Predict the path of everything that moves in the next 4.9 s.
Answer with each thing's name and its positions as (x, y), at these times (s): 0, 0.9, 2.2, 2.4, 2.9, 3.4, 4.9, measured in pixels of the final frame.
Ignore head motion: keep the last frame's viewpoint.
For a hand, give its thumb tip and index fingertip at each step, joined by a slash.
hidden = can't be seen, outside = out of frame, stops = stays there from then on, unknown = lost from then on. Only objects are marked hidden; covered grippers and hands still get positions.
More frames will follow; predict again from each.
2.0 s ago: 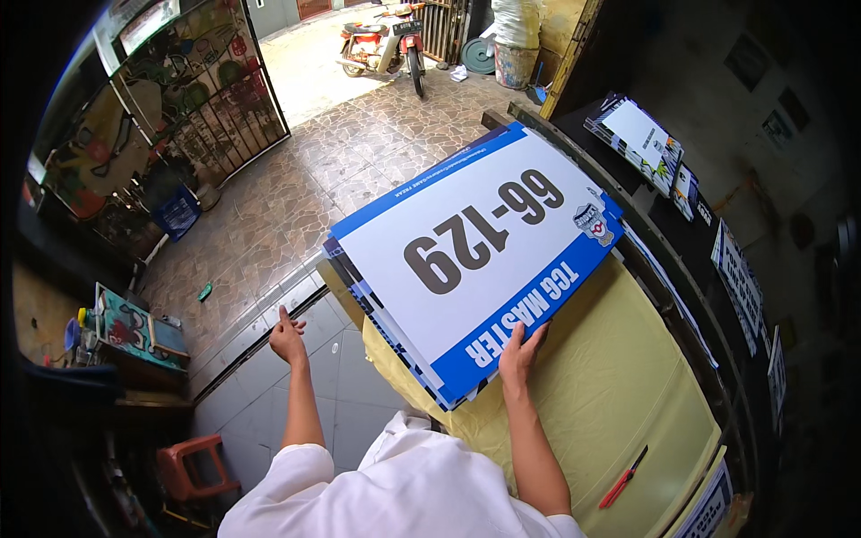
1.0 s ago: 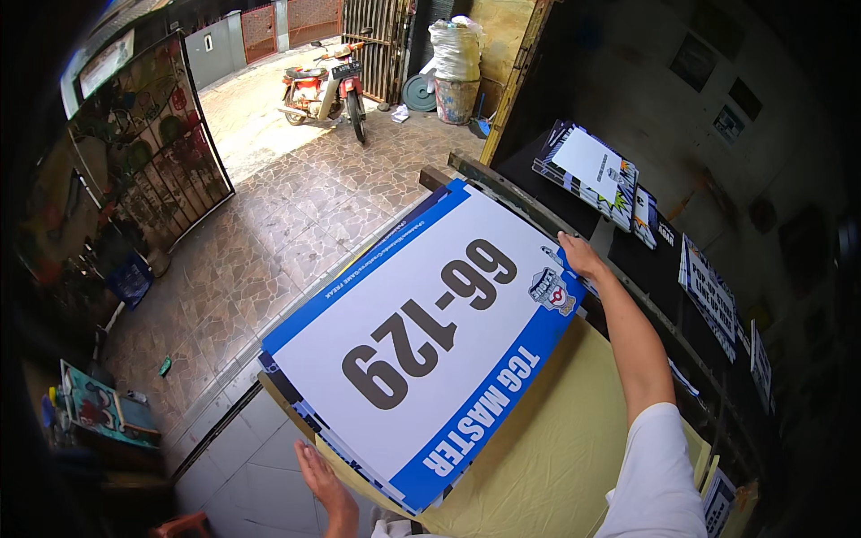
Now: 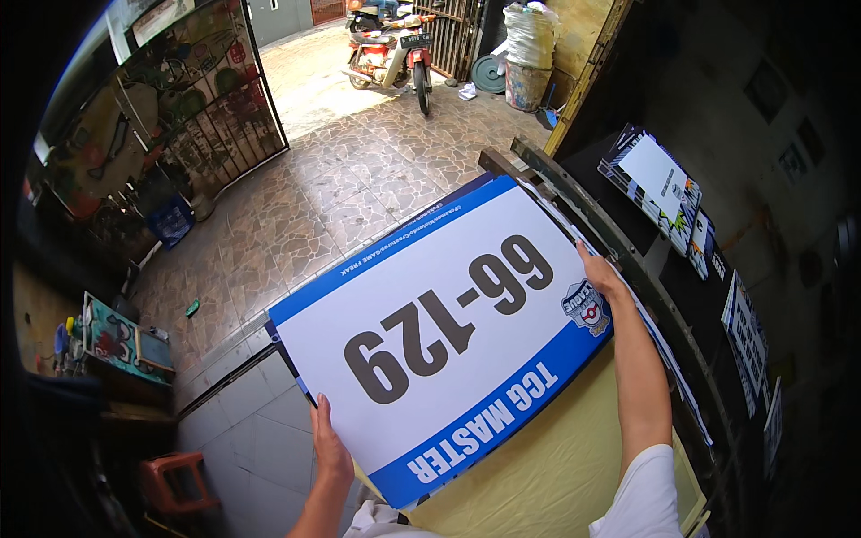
stack of blue and white TCG MASTER 66-129 signs: (451, 336) (454, 330) (447, 341) (455, 343) (452, 346) (445, 344) (473, 330)
left hand: (317, 396)/(328, 385) (454, 171)/(428, 180) (315, 262)/(310, 284) (327, 261)/(326, 281) (237, 337)/(239, 328) (287, 352)/(283, 348) (239, 420)/(250, 428)
right hand: (580, 240)/(586, 259) (618, 353)/(612, 348) (533, 437)/(535, 405) (533, 435)/(537, 401) (555, 421)/(599, 407) (566, 261)/(581, 246) (649, 422)/(642, 412)

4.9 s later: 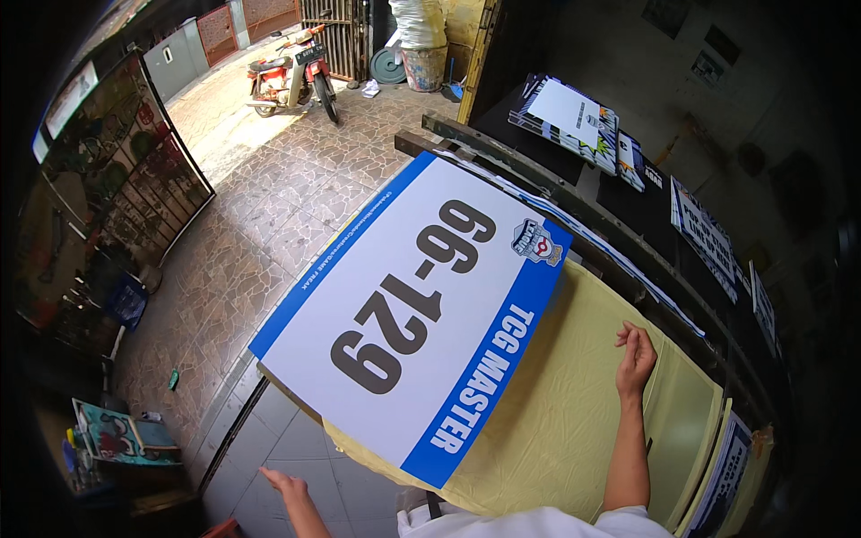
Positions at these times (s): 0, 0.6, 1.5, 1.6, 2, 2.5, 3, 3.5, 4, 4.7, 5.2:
red utility knife: (636, 480) (636, 480) (636, 480) (636, 480) (636, 480) (636, 480) (612, 455) (669, 467) (683, 483) (686, 497) (686, 497)
black cloth: hidden (711, 526) (711, 526) (711, 526) (711, 526) (711, 526) (704, 516) outside outside outside outside
left hand: (256, 466)/(269, 472) (427, 499)/(413, 492) (658, 516)/(649, 517) (671, 516)/(662, 516) (692, 513)/(684, 513) (645, 474)/(644, 464) (596, 464)/(589, 455) (655, 477)/(647, 469) (670, 491)/(667, 480) outside outside
right hand: (633, 331)/(623, 325) (608, 524)/(610, 526) outside outside outside (700, 529)/(717, 521) (696, 523)/(705, 517) outside outside stops

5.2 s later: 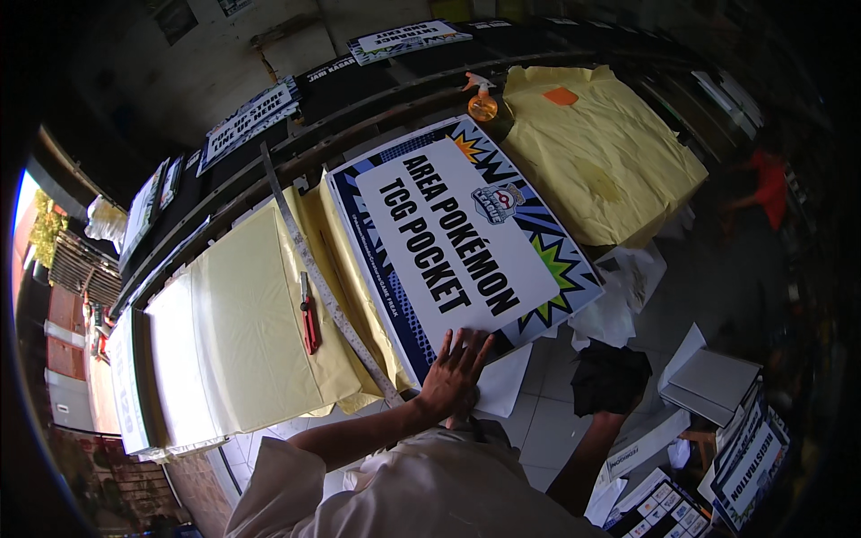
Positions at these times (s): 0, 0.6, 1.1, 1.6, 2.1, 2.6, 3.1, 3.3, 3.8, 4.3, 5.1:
black cloth: (611, 379) (594, 367) (581, 372) (546, 395) (490, 454) (263, 449) (235, 393) (230, 335) (246, 406) (227, 378) (232, 383)
AREA POKÉMON TCG POCKET sign: (460, 242) (445, 248) (390, 115) (119, 236) (209, 374) (214, 378) (232, 366) stops
left hand: (473, 376)/(490, 336) (432, 392)/(459, 354) (196, 150)/(190, 133) (42, 344)/(33, 329) (206, 451)/(202, 446) (236, 465)/(218, 449) (229, 399)/(211, 387) (228, 409)/(211, 397) (225, 409)/(214, 394) (211, 409)/(199, 400) (202, 415)/(192, 400)
right hand: (642, 370)/(633, 358) (626, 354)/(615, 347) (614, 354)/(599, 351) (579, 388)/(559, 373) (529, 446)/(503, 432) (261, 442)/(255, 413) (228, 414)/(211, 395) (221, 351)/(213, 334) (244, 438)/(233, 415) (225, 404)/(215, 378) (236, 411)/(223, 387)

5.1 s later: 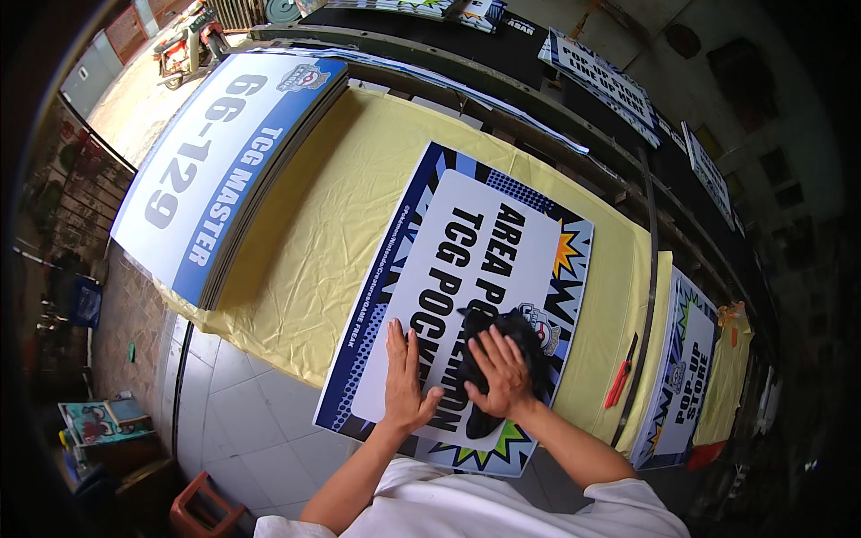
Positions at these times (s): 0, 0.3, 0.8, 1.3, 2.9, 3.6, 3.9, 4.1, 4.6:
black cloth: (503, 363) (497, 256) (466, 219) (502, 196) (400, 390) (483, 381) (553, 261) (466, 206) (480, 206)
left hand: (447, 387)/(409, 328) (453, 387)/(409, 325) (480, 423)/(451, 381) (483, 423)/(451, 380) (341, 388)/(330, 375) (429, 373)/(412, 330) (438, 381)/(411, 331) stops
right hand: (462, 387)/(465, 344) (458, 249)/(480, 216) (432, 204)/(455, 175) (464, 176)/(493, 158) (369, 385)/(399, 356) (448, 366)/(483, 338) (528, 238)/(558, 231) (437, 191)/(468, 171) (434, 198)/(454, 183)

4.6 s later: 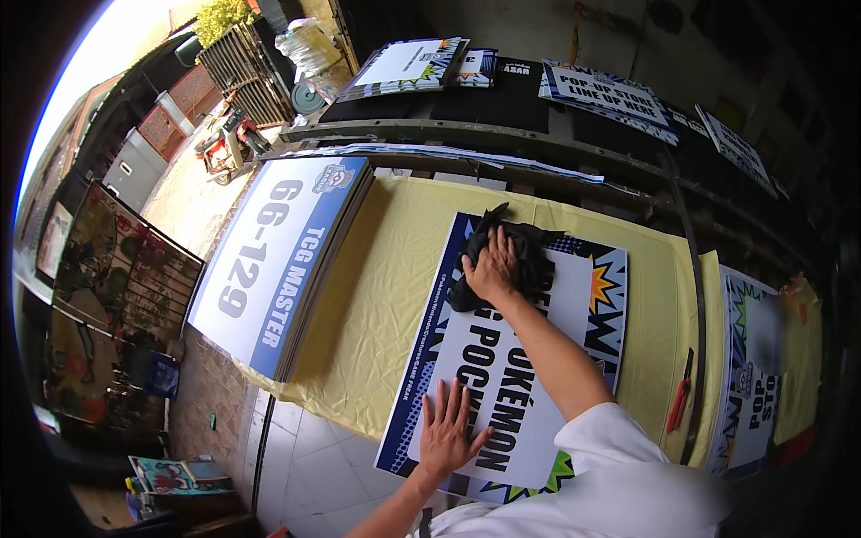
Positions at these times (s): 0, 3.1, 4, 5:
black cloth: (504, 262) (511, 229) (388, 340) (556, 333)
AREA POKÉMON TCG POCKET sign: (509, 356) outside outside outside
right hand: (461, 265)/(477, 247) (479, 227)/(490, 213) (372, 367)/(358, 349) (527, 339)/(536, 315)

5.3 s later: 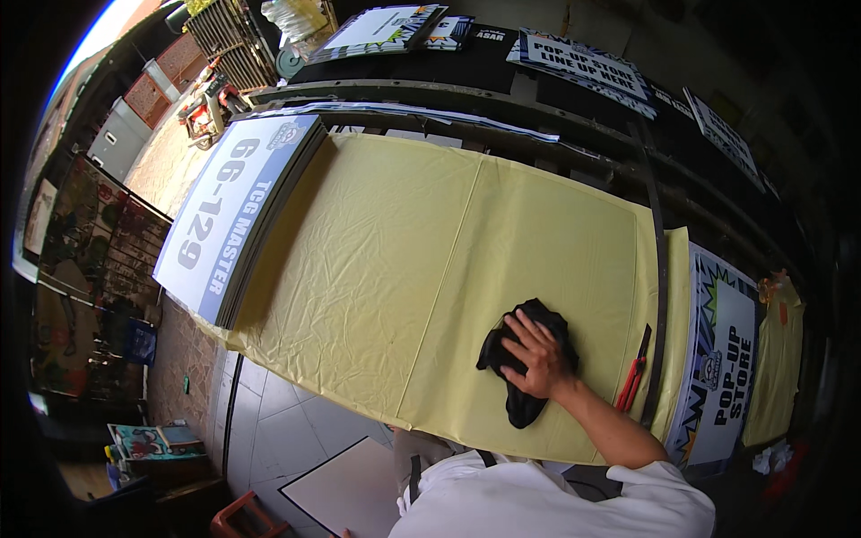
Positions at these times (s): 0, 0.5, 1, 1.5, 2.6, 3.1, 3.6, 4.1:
black cloth: (530, 356) (529, 291) (597, 223) (536, 350) (372, 153) (365, 365) (499, 405) (694, 406)
AREA POKÉMON TCG POCKET sign: (350, 492) (340, 484) (340, 478) (352, 490) (383, 518) (364, 493) (327, 444) (317, 430)
left hand: (344, 526)/(335, 528) (338, 513)/(330, 514) (337, 518)/(328, 520) (355, 527)/(347, 532) outside (361, 523)/(354, 527) (315, 477)/(309, 479) (306, 457)/(297, 456)
right hand: (506, 369)/(505, 342) (495, 293)/(512, 262) (579, 198)/(600, 192) (513, 365)/(514, 336) (343, 151)/(354, 136) (356, 385)/(339, 358) (475, 410)/(481, 386) (724, 402)/(726, 397)

